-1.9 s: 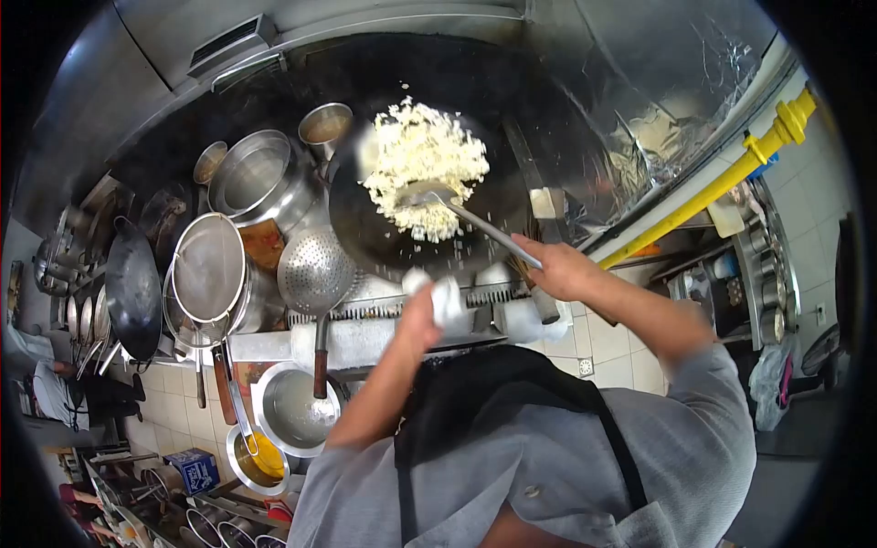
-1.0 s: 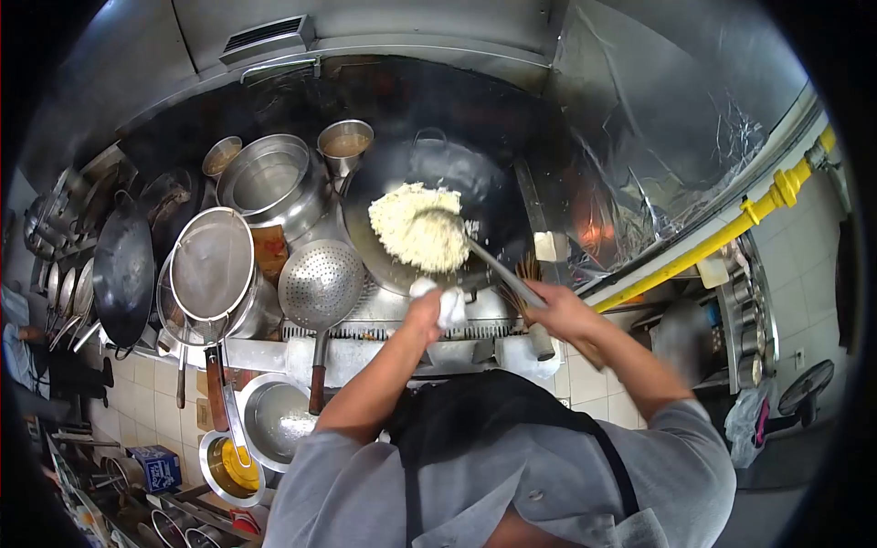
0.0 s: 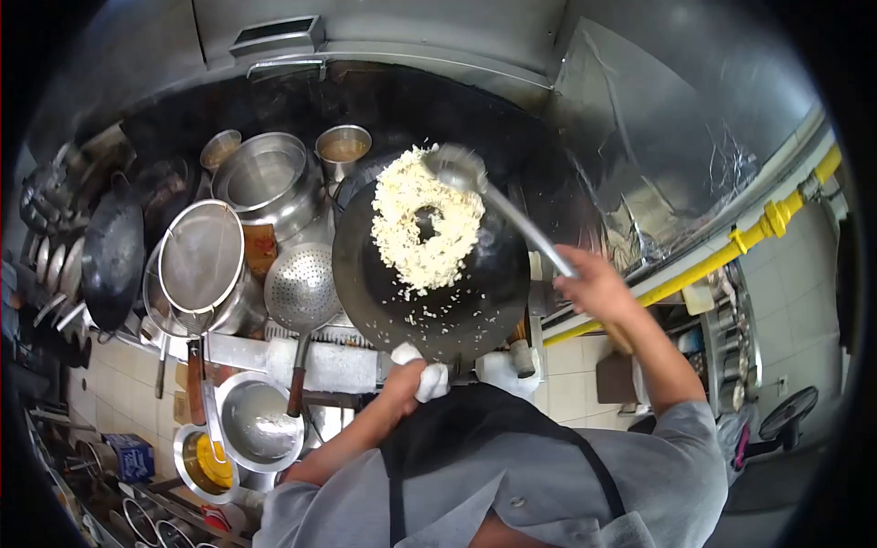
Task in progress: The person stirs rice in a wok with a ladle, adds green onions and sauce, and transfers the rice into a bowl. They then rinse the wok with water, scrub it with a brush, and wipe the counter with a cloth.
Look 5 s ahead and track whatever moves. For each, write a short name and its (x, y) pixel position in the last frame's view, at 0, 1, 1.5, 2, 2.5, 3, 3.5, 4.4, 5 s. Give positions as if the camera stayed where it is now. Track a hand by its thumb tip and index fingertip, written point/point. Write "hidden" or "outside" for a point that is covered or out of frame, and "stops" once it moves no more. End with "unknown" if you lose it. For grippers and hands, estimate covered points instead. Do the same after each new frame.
black wok: (430, 263) (424, 221) (424, 221) (424, 221) (424, 221) (424, 221) (431, 233) (430, 242) (431, 241)
steel ladle with wooden handle: (518, 221) (460, 233) (447, 269) (471, 258) (490, 249) (455, 225) (478, 266) (493, 240) (495, 226)
white cloth: (426, 375) (398, 352) (392, 349) (402, 336) (390, 337) (416, 316) (433, 318) (427, 340) (432, 335)
fried rice: (425, 219) (407, 230) (411, 225) (411, 226) (414, 224) (424, 216) (440, 250) (423, 228) (420, 221)
left hand: (427, 346)/(439, 340) (404, 334)/(410, 341) (395, 329)/(404, 335) (399, 328)/(418, 323) (392, 319)/(399, 322) (407, 295)/(421, 298) (429, 303)/(438, 302) (426, 327)/(439, 329) (431, 320)/(439, 323)
right hand: (562, 277)/(556, 248) (480, 268)/(476, 261) (474, 292)/(467, 284) (493, 298)/(489, 282) (512, 289)/(506, 278) (470, 257)/(473, 236) (519, 308)/(510, 279) (548, 237)/(525, 241) (547, 160)/(551, 176)

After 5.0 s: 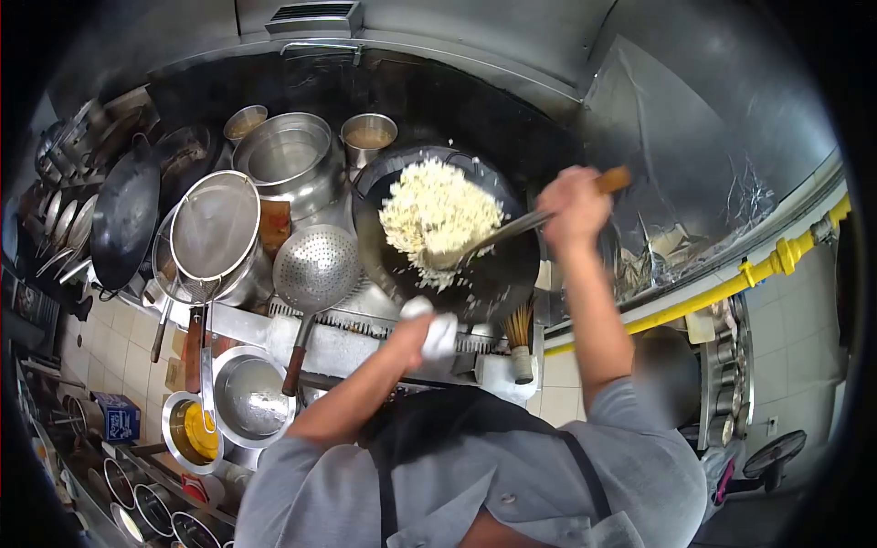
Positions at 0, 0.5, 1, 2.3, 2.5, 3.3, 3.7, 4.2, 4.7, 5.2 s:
black wok: (447, 237) (445, 227) (437, 252) (441, 217) stops
steel ladle with wooden handle: (514, 229) (495, 221) (528, 219) (491, 179) (474, 183) (453, 169) (489, 184) (482, 175) (472, 169) (504, 199)
white cloth: (436, 330) (437, 318) (420, 370) (411, 316) (392, 338) (387, 354) (385, 346) (379, 359) (389, 354) (390, 353)
fried rice: (438, 215) (438, 243) (439, 225) (413, 221) (419, 225) (425, 227) (418, 224) (426, 221) (438, 221) (440, 212)
left hand: (437, 315)/(444, 319) (434, 307)/(442, 311) (428, 340)/(437, 335) (418, 291)/(421, 300) (402, 321)/(406, 326) (396, 337)/(399, 342) (395, 329)/(398, 333) (388, 346)/(392, 346) (398, 344)/(401, 346) (402, 342)/(404, 342)
right hand: (573, 170)/(575, 186) (547, 182)/(551, 200) (588, 175)/(594, 196) (524, 98)/(532, 111) (489, 111)/(498, 121) (474, 108)/(482, 119) (516, 120)/(525, 133) (499, 110)/(506, 121) (498, 113)/(503, 125) (535, 137)/(549, 156)

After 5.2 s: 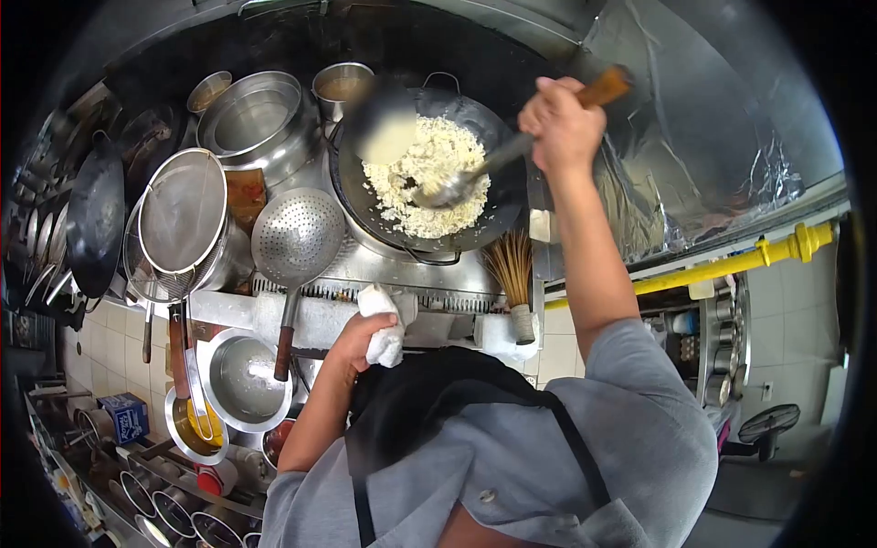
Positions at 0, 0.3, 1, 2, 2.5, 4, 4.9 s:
black wok: (432, 170) (432, 170) (432, 170) (432, 168) (434, 213) (436, 180) (425, 168)
steel ladle with wooden handle: (504, 155) (500, 158) (470, 122) (477, 150) (536, 138) (497, 174) (488, 132)
white cloth: (382, 329) (391, 331) (381, 333) (433, 259) (415, 344) (430, 279) (427, 255)
fried rice: (428, 175) (431, 176) (430, 168) (446, 170) (429, 174) (443, 204) (404, 189)
left hand: (393, 316)/(397, 314) (401, 317)/(404, 314) (388, 314)/(393, 315) (433, 242)/(443, 243) (412, 326)/(413, 312) (426, 264)/(437, 265) (421, 239)/(430, 241)
right hand: (542, 81)/(559, 104) (533, 104)/(546, 126) (505, 57)/(513, 82) (511, 92)/(525, 111) (592, 76)/(600, 96) (527, 133)/(543, 153) (531, 71)/(538, 89)

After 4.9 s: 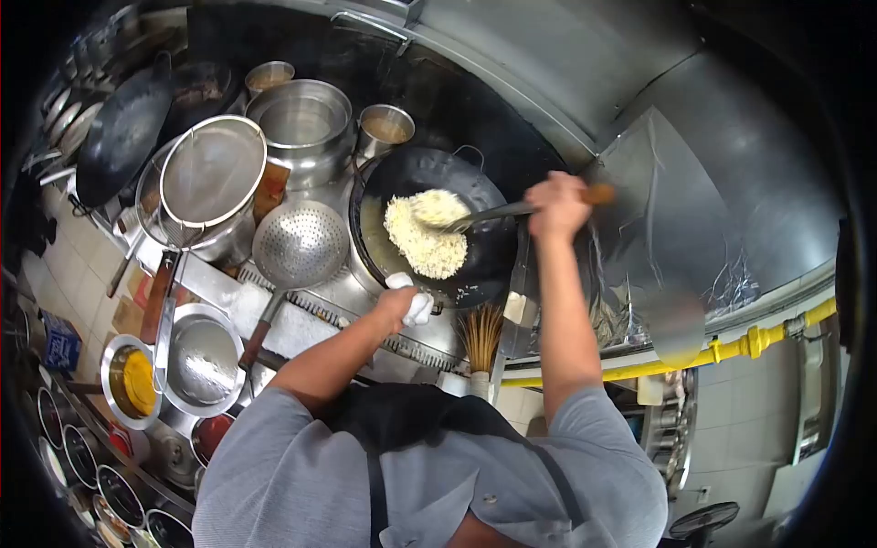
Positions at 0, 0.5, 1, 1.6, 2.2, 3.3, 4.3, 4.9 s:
black wok: (437, 226) (438, 226) (438, 226) (438, 226) (438, 226) (438, 226) (439, 241) (433, 263)
steel ladle with wooden handle: (510, 210) (494, 195) (497, 192) (492, 179) (522, 223) (507, 212) (504, 251) (542, 260)
white cloth: (414, 303) (378, 341) (375, 346) (379, 345) (381, 338) (389, 328) (414, 324) (387, 373)
fried rice: (426, 234) (424, 232) (429, 233) (435, 237) (436, 228) (435, 225) (436, 256) (427, 242)
left hand: (414, 286)/(420, 291) (391, 317)/(392, 329) (389, 328)/(390, 337) (392, 328)/(394, 336) (394, 323)/(394, 331) (388, 305)/(401, 314) (413, 308)/(421, 312) (396, 347)/(406, 349)
right hand: (560, 170)/(560, 186) (523, 133)/(530, 147) (528, 128)/(533, 142) (533, 128)/(535, 140) (553, 173)/(562, 192) (539, 172)/(547, 187) (547, 216)/(551, 235) (600, 220)/(602, 242)

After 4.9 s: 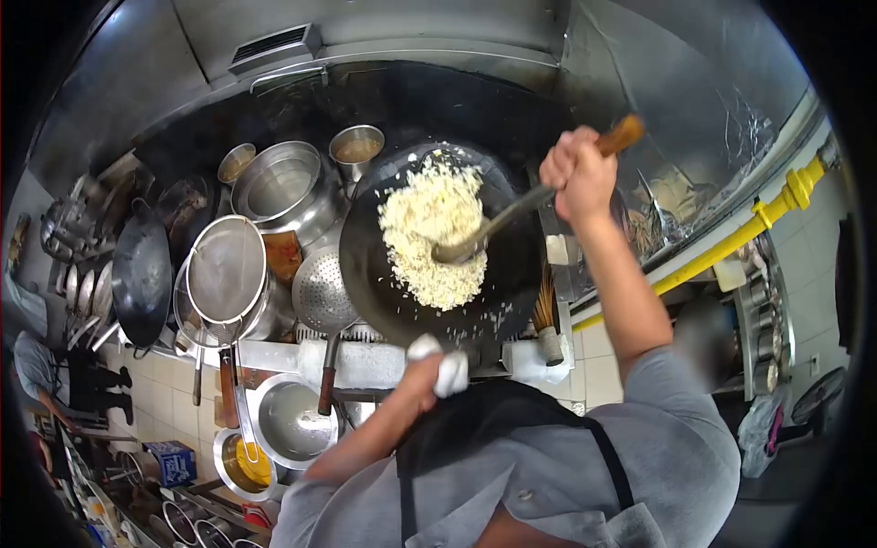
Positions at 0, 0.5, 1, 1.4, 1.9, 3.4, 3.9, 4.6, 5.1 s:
black wok: (441, 252) (440, 223) (450, 293) stops
steel ladle with wooden handle: (518, 208) (491, 178) (531, 322) (517, 315) hidden (553, 328) (556, 316) (414, 406) outside
white cloth: (444, 369) (449, 308) (461, 398) (459, 473) outside (421, 298) (408, 294) outside outside
small steel bowl: hidden hidden hidden outside outside (448, 308) (453, 301) outside outside
fried rice: (433, 233) (429, 226) (444, 290) (440, 295) stops
chopped green onions: hidden hidden hidden outside outside (426, 290) (452, 296) stops
left hand: (443, 342)/(453, 340) (446, 297)/(453, 295) (457, 383)/(467, 391) (459, 466)/(459, 459) outside (418, 312)/(406, 307) (422, 303)/(395, 307) outside outside
right hand: (556, 137)/(571, 159) (540, 121)/(551, 141) (582, 362)/(584, 337) (573, 349)/(572, 341) (448, 399)/(457, 395) (599, 370)/(591, 343) (604, 356)/(596, 328) (493, 430)/(464, 408) outside

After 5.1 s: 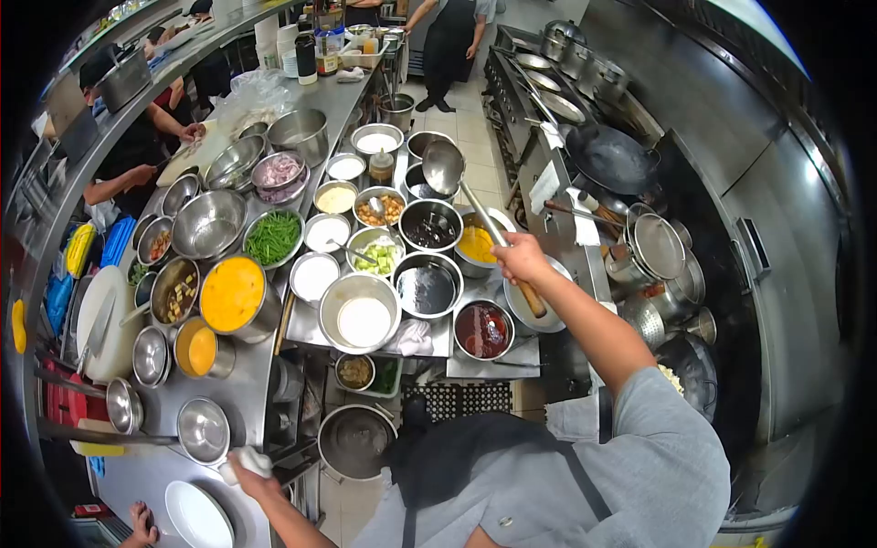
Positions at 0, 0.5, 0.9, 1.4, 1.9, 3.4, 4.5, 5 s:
black wok: (685, 375) (685, 375) (685, 375) (685, 375) (685, 375) (712, 382) (708, 390) (707, 389)
steel ladle with wooden handle: (480, 214) (469, 207) (482, 199) (660, 285) (724, 451) (694, 426) (744, 406) (786, 407)
white cloth: (248, 464) (299, 425) (317, 408) (461, 367) (596, 443) (667, 400) (658, 411) (654, 411)
small steel bowl: (204, 430) (198, 411) (198, 411) hidden hidden hidden hidden hidden
fried rice: (670, 379) (670, 379) (670, 379) (670, 379) (670, 379) (704, 389) (731, 380) (756, 364)
chopped green onions: (662, 407) (662, 407) (662, 407) (662, 407) (662, 407) (705, 385) (724, 379) hidden
left hand: (230, 453)/(236, 447) (294, 418)/(300, 413) (310, 397)/(320, 399) (462, 353)/(482, 358) (609, 435)/(608, 442) (676, 394)/(671, 402) (666, 409)/(666, 416) (663, 406)/(663, 414)
right hand: (494, 248)/(492, 238) (480, 236)/(479, 237) (496, 225)/(498, 225) (676, 340)/(660, 325) (712, 486)/(710, 477) (685, 460)/(693, 454) (767, 402)/(761, 408) (817, 408)/(809, 417)

